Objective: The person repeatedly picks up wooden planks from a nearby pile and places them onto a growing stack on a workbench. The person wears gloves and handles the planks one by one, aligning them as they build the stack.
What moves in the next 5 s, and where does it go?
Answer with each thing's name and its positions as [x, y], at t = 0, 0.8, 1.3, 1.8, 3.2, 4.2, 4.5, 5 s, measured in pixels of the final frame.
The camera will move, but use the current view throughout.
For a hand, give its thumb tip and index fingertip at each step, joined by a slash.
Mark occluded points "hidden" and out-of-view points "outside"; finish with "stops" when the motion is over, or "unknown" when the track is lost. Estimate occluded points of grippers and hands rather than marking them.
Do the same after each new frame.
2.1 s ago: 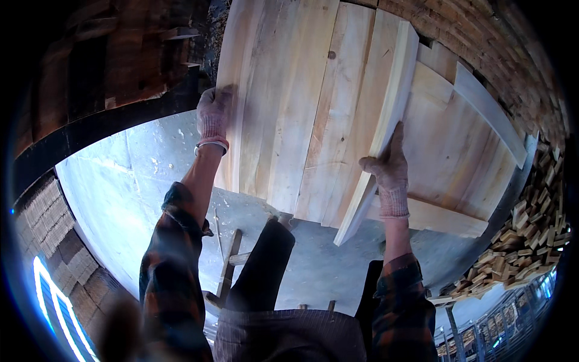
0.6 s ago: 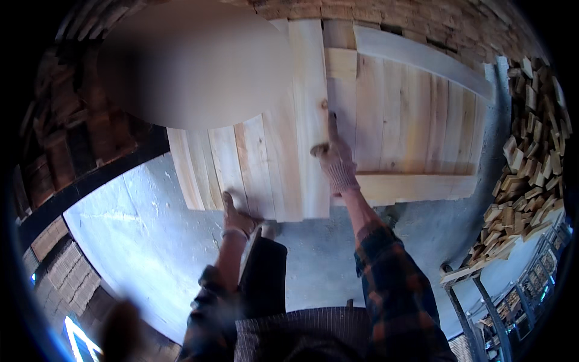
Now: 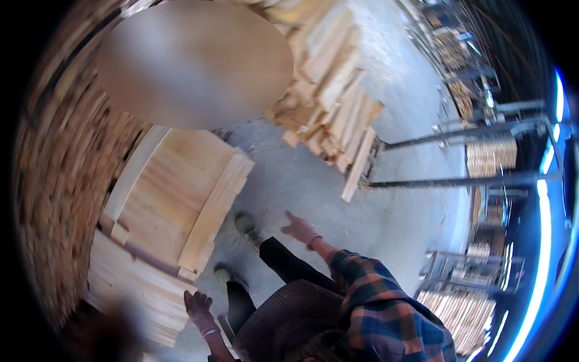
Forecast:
long pale plank: [358, 165] [358, 165] [387, 141] [357, 122] hidden hidden hidden hidden
bundle of pale planks: [339, 131] [339, 131] [339, 131] [337, 116] [348, 184] [306, 252] [307, 256] [282, 202]
left hand: [190, 294]/[191, 290] [306, 146]/[290, 139] [320, 132]/[303, 130] [326, 134]/[308, 133] [362, 201]/[340, 199] [309, 266]/[307, 259] [301, 256]/[297, 258] [307, 242]/[273, 238]
right hand: [283, 232]/[286, 213] [344, 195]/[347, 196] [366, 177]/[360, 177] [350, 149]/[342, 149] [367, 210]/[357, 214] [313, 240]/[309, 239] [314, 245]/[310, 245] [308, 213]/[302, 206]

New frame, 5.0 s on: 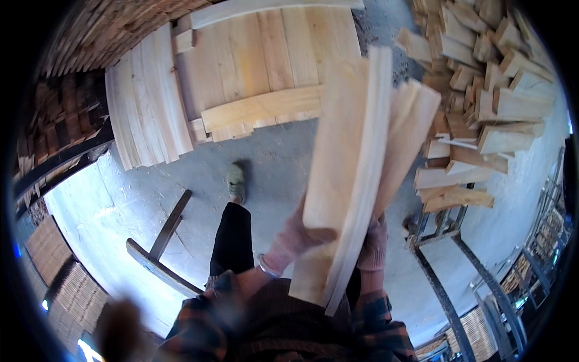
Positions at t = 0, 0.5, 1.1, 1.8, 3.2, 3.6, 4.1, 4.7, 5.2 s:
bundle of pale planks: [353, 172] [264, 76] [264, 72] [265, 73] [242, 85] [252, 79] [255, 82] [245, 81] [246, 80]
left hand: [331, 235]/[306, 192] [232, 105]/[208, 88] [218, 101]/[213, 100] [193, 97]/[190, 92] [164, 125]/[162, 119] [203, 158]/[211, 155] [228, 163]/[228, 162] [200, 155]/[209, 156] [222, 149]/[221, 148]
right hand: [365, 211]/[365, 197] [288, 62]/[317, 47] [308, 63]/[331, 47] [327, 60]/[350, 31] [290, 74]/[313, 50] [297, 73]/[320, 50] [300, 67]/[320, 40] [285, 69]/[307, 43] [295, 58]/[307, 35]

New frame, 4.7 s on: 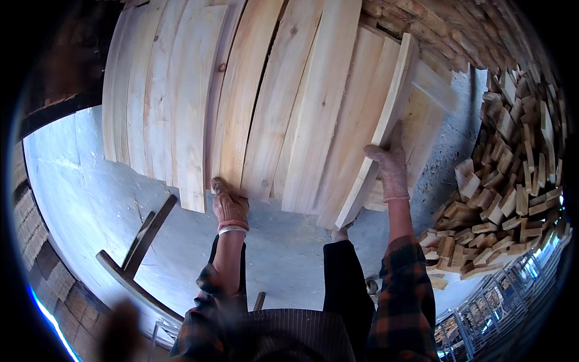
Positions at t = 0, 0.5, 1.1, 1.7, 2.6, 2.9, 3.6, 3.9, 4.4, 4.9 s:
bundle of pale planks: [299, 109] [301, 108] [320, 117] [360, 128] [354, 119] [362, 118] stops
whitish flat plank: hidden hidden hidden hidden hidden hidden hidden hidden [565, 219] [560, 235]
left hand: [217, 180]/[225, 181] [250, 189]/[245, 183] [186, 147]/[154, 131] [338, 199]/[322, 170] [289, 192]/[297, 186] [252, 162]/[267, 162] unknown
right hand: [368, 148]/[396, 124] [380, 137]/[403, 119] [371, 156]/[387, 126] [359, 172]/[382, 140] [417, 152]/[429, 140] [377, 224]/[393, 209] [504, 277]/[505, 258] unknown

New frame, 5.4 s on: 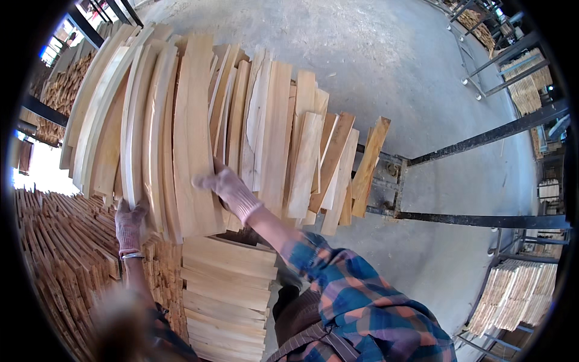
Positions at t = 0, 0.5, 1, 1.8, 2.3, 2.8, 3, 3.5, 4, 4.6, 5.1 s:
whitish flat plank: [194, 136] [245, 204] [237, 284] [203, 342] [200, 343] [199, 332] stops
tan flat plank: [167, 136] [231, 207] [237, 292] [205, 341] [202, 342] [217, 336] [218, 320] [199, 289] stops
light tan plank: [152, 127] [177, 236] [227, 308] [258, 351] [261, 348] [259, 346] [262, 345] [261, 348] [252, 349] [247, 356] [253, 345]
smooth pale plank: [136, 122] [177, 226] [224, 320] [255, 352] [259, 348] [256, 346] [256, 347] [250, 348] [244, 352] [236, 351] [237, 318]
left hand: [139, 204]/[135, 199] [238, 300]/[226, 284] [270, 343]/[254, 332] [272, 341]/[270, 338] [275, 337]/[272, 334] [274, 333]/[272, 330] [275, 331]/[273, 328] [276, 339]/[275, 332] [264, 335]/[262, 332] [263, 349]/[247, 353] [260, 346]/[242, 344]
right hand: [196, 180]/[204, 157] [260, 239]/[252, 229] [270, 316]/[259, 301] [206, 328]/[191, 328] [203, 327]/[189, 332] [235, 327]/[218, 323] [237, 310]/[217, 307] [207, 264]/[196, 274] [247, 331]/[231, 326] [250, 337]/[234, 336] [257, 304]/[237, 305]

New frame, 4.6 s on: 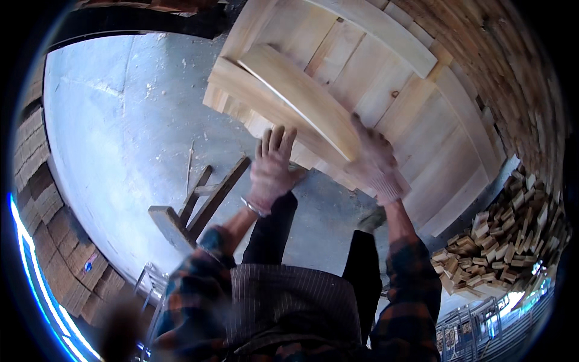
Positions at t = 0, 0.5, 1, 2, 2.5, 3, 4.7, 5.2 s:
tan flat plank: [470, 118] [470, 118] [470, 118] [470, 118] [467, 117] [404, 87] hidden hidden
light tan plank: [271, 113] [298, 131] stops
smooth pale plank: [303, 100] [373, 128] [306, 117] [262, 2] [273, 1] outside hidden hidden
left hand: [300, 171]/[292, 127] [289, 144]/[302, 105] [293, 128]/[297, 113] [249, 46]/[230, 7] [239, 44]/[228, 12] [254, 38]/[227, 15] [363, 196]/[370, 178] [528, 287]/[544, 264]
right hand: [352, 167]/[356, 119] [400, 194]/[414, 163] [315, 200]/[337, 155] [405, 57]/[401, 25] [468, 129]/[471, 102] [394, 82]/[416, 65] [395, 258]/[396, 249] [416, 286]/[423, 279]

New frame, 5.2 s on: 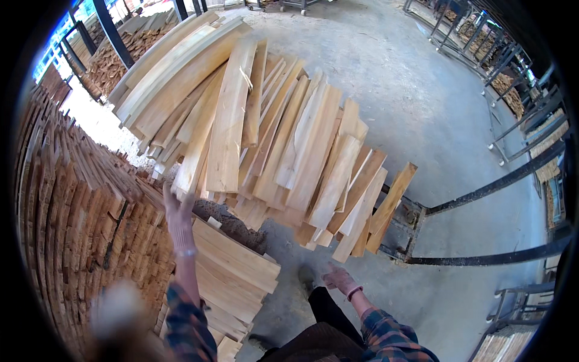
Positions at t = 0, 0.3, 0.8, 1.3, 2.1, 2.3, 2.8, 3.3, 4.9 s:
long plank with a small knot: [201, 136] [185, 134] [181, 210] [199, 239] [252, 304] [248, 311] [246, 298] stops
pinkish pale plank: [362, 213] [362, 213] [362, 213] [362, 213] [362, 213] [362, 213] [362, 213] [346, 235] [187, 282]
left hand: [190, 193]/[167, 183] [178, 178]/[159, 172] [168, 286]/[206, 281] [238, 325]/[233, 308] outside outside [242, 343]/[240, 339] [297, 296]/[294, 289] [244, 347]/[220, 345]
right hand: [323, 278]/[322, 263] [251, 231]/[253, 212] [223, 231]/[222, 224] [182, 254]/[193, 225] [246, 305]/[237, 306] [242, 312]/[237, 309] [255, 312]/[256, 293] [331, 263]/[332, 260] [194, 272]/[182, 276]

